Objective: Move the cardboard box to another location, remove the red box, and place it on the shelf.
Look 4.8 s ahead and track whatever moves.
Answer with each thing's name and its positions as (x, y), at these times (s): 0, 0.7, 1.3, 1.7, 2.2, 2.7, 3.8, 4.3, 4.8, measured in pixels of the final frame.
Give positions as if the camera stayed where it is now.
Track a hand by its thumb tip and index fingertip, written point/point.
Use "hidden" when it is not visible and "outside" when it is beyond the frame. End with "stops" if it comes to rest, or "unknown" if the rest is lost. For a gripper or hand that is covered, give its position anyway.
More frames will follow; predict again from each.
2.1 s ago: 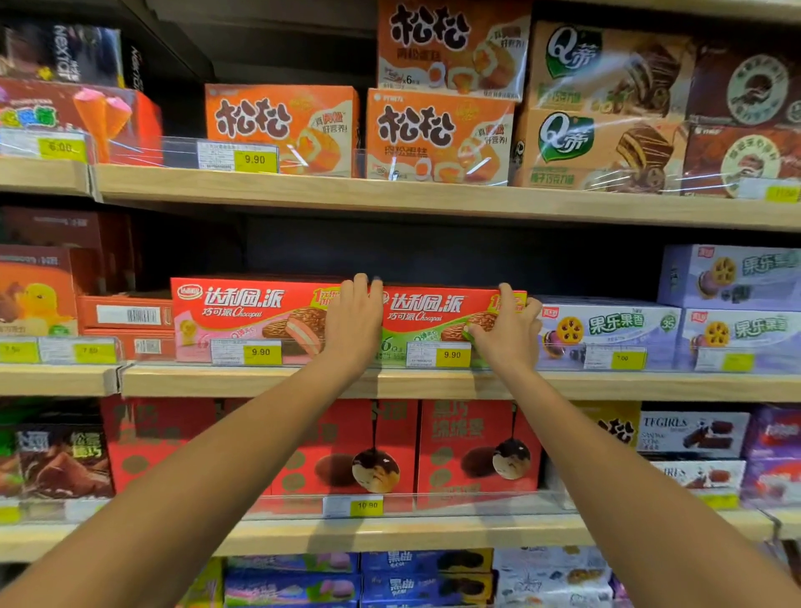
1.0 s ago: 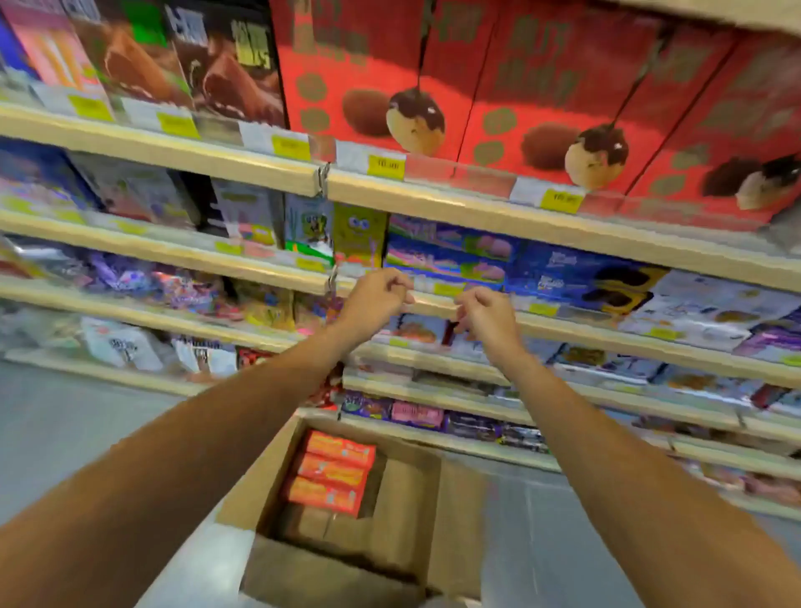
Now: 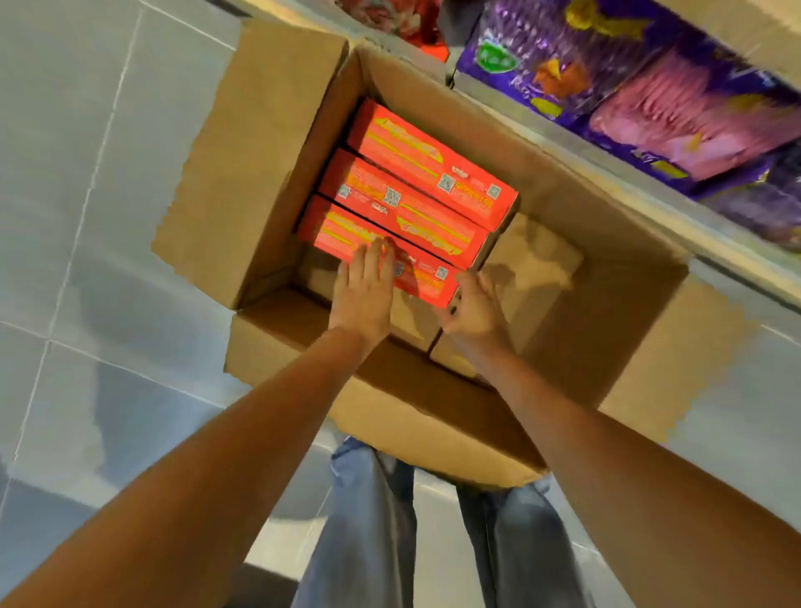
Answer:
red and pink Chocopie box: (379, 253) (377, 269) (481, 329) outside hidden hidden hidden hidden hidden
left hand: (377, 298)/(386, 239) (396, 287)/(398, 245) (512, 294)/(506, 288) unknown
right hand: (435, 306)/(447, 282) (423, 310)/(440, 263) (559, 311)/(571, 289) unknown

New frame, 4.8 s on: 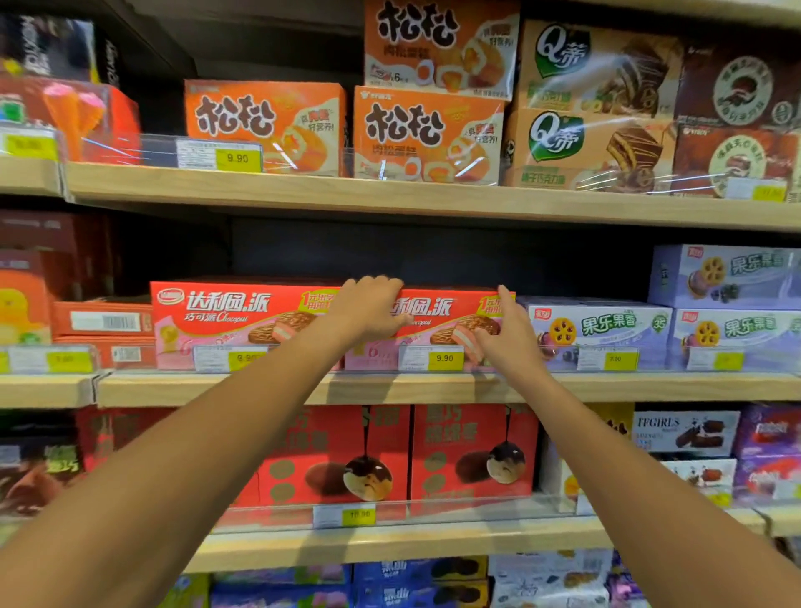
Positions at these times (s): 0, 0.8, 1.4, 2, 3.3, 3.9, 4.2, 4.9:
red and pink Chocopie box: (428, 328) (410, 350) stops
left hand: (414, 314)/(401, 279) (258, 543)/(270, 541) outside outside outside outside outside (230, 573)/(246, 519)
right hand: (471, 328)/(500, 287) (316, 529)/(302, 552) outside outside outside outside outside (233, 588)/(264, 534)

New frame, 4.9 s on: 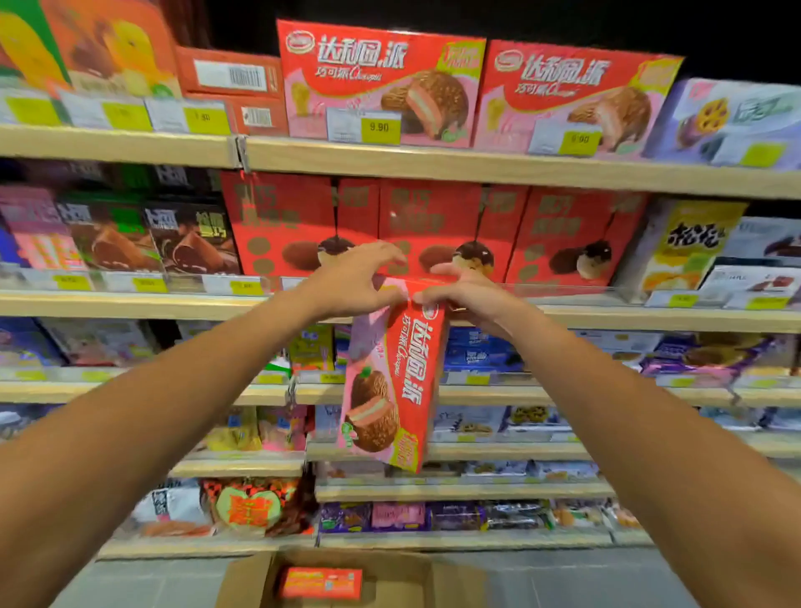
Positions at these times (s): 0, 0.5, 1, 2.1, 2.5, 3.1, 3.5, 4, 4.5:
red and pink Chocopie box: (392, 374) (547, 194) (613, 49) (573, 101) stops
left hand: (413, 291)/(406, 263) (529, 117)/(496, 82) outside (527, 52)/(521, 9) (520, 80)/(509, 59) (360, 388)/(368, 393) (308, 564)/(312, 564) outside/(313, 582) outside/(326, 606)
right hand: (411, 303)/(420, 275) (546, 88)/(560, 86) (705, 23)/outside (647, 71)/(688, 32) (609, 105)/(610, 85) (404, 400)/(397, 407) (371, 554)/(363, 556) (346, 589)/(349, 585) (346, 589)/(350, 559)

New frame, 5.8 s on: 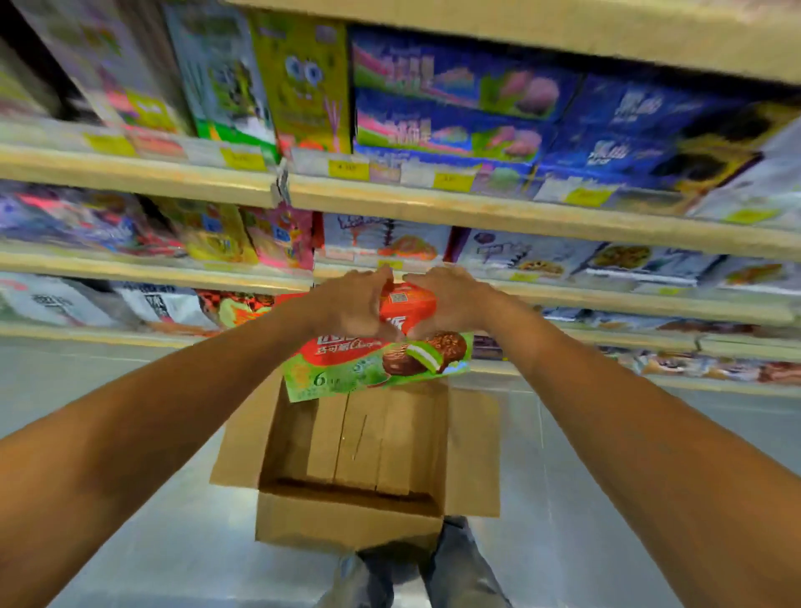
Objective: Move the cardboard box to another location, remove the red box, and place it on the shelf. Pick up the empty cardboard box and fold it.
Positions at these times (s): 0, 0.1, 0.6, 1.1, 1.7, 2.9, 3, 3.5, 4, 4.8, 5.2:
red and green Chocopie box: (376, 343) (391, 314) outside hidden hidden hidden hidden hidden hidden hidden hidden
open brown cardboard box: (357, 451) (357, 451) (357, 451) (357, 451) (357, 451) (357, 451) (357, 451) (357, 451) (357, 451) (369, 423) (365, 429)
left hand: (403, 337)/(394, 286) (426, 306)/(419, 247) unknown
right hand: (408, 335)/(400, 276) (427, 305)/(417, 242) unknown

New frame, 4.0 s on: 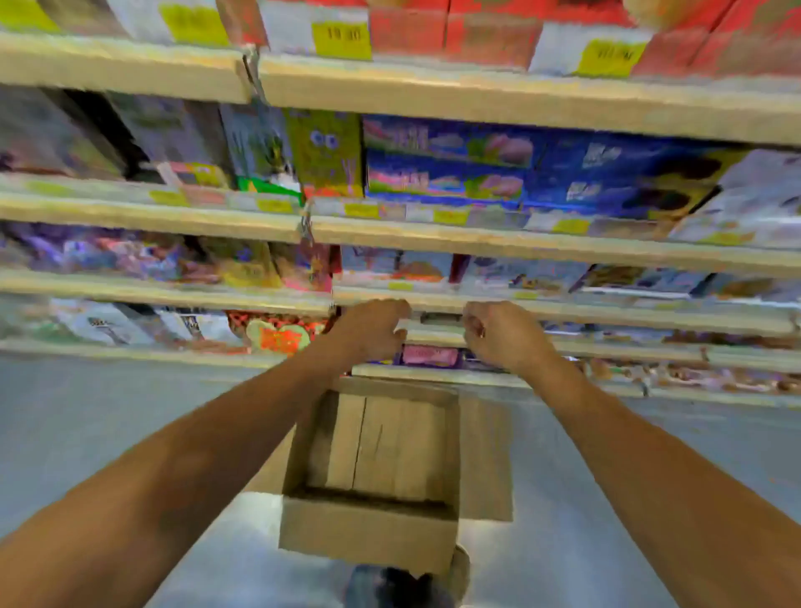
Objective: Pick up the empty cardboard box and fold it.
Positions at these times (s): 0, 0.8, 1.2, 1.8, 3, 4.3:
open brown cardboard box: (378, 464) (381, 460) (377, 467) (414, 475) hidden outside
left hand: (406, 327)/(410, 306) (370, 530)/(368, 503) (370, 526)/(368, 529) (415, 526)/(405, 523) outside outside
right hand: (471, 324)/(470, 327) (392, 527)/(396, 513) (396, 531)/(393, 530) (437, 522)/(437, 514) outside outside

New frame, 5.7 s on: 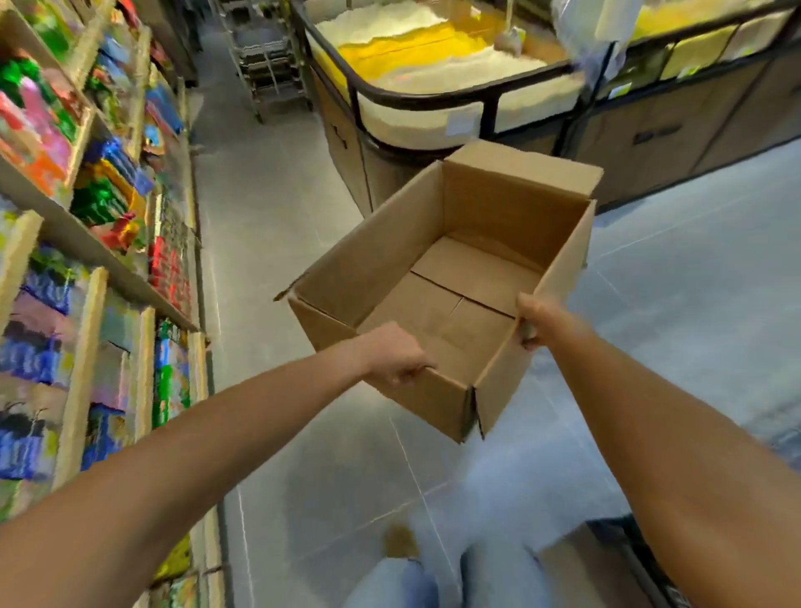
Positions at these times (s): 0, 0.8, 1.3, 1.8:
open brown cardboard box: (444, 288) (637, 304) (682, 310) (672, 367)
left hand: (413, 370)/(427, 369) (642, 337)/(654, 333) (663, 328)/(667, 329) (644, 390)/(645, 393)
right hand: (518, 302)/(528, 305) (662, 353)/(664, 351) (688, 359)/(692, 366) (662, 424)/(666, 428)

